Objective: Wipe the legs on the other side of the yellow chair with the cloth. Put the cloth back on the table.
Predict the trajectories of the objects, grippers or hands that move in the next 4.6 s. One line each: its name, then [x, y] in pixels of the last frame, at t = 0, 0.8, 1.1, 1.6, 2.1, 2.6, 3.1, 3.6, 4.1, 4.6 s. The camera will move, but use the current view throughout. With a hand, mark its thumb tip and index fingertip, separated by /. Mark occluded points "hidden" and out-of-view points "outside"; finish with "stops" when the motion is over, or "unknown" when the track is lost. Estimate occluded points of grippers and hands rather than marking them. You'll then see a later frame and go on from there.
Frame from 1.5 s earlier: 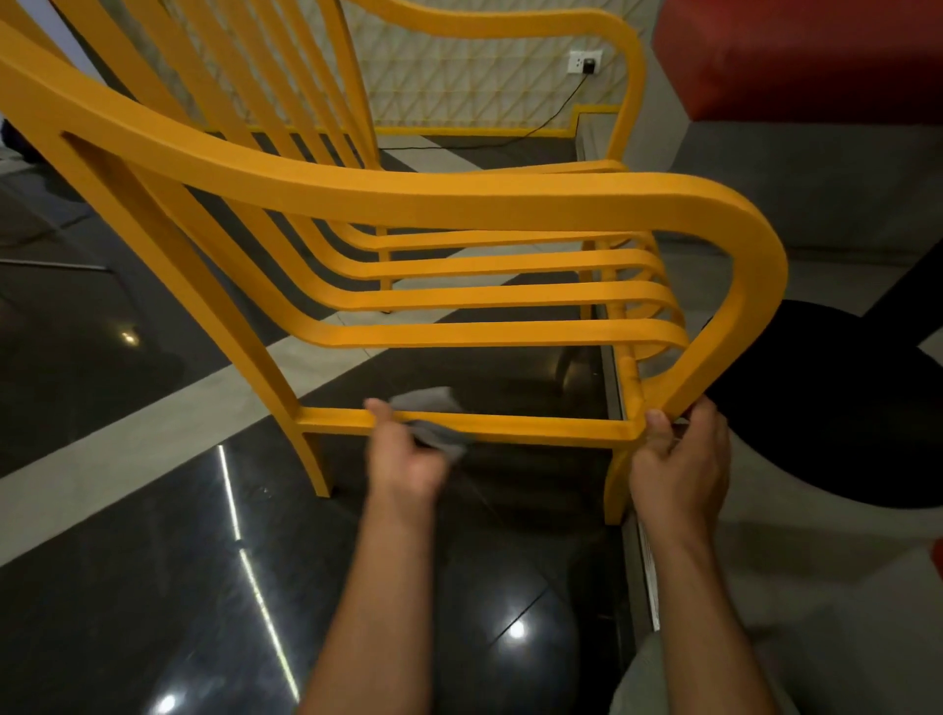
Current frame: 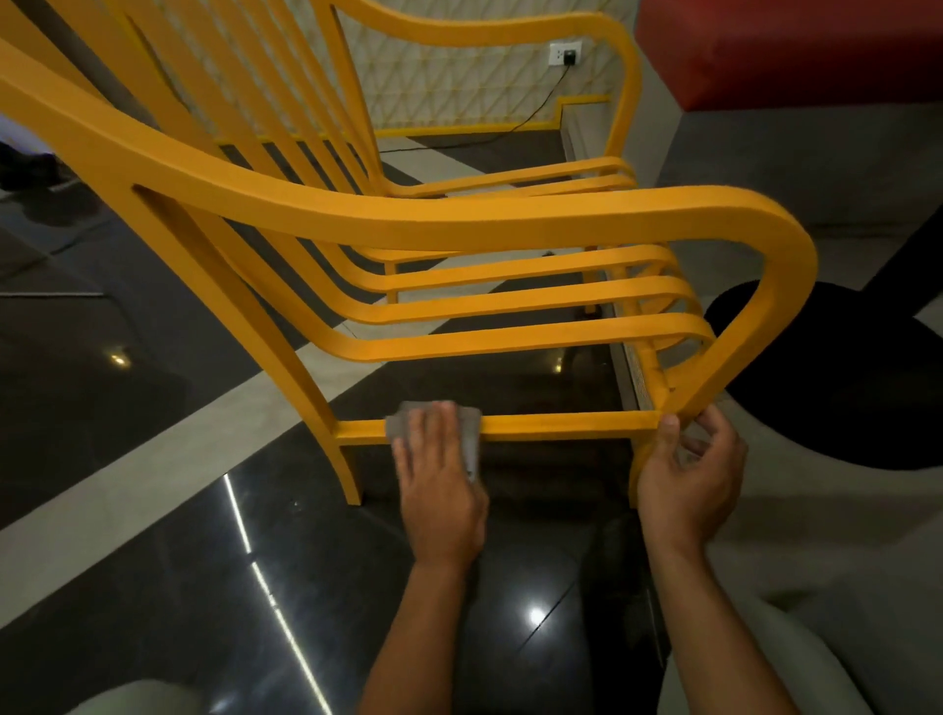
gray cloth: [436, 433] [172, 306] hidden hidden outside outside outside outside outside outside
left hand: [468, 471]/[443, 404] [161, 198]/[175, 276] unknown
right hand: [674, 419]/[700, 407] [110, 327]/[395, 248] unknown

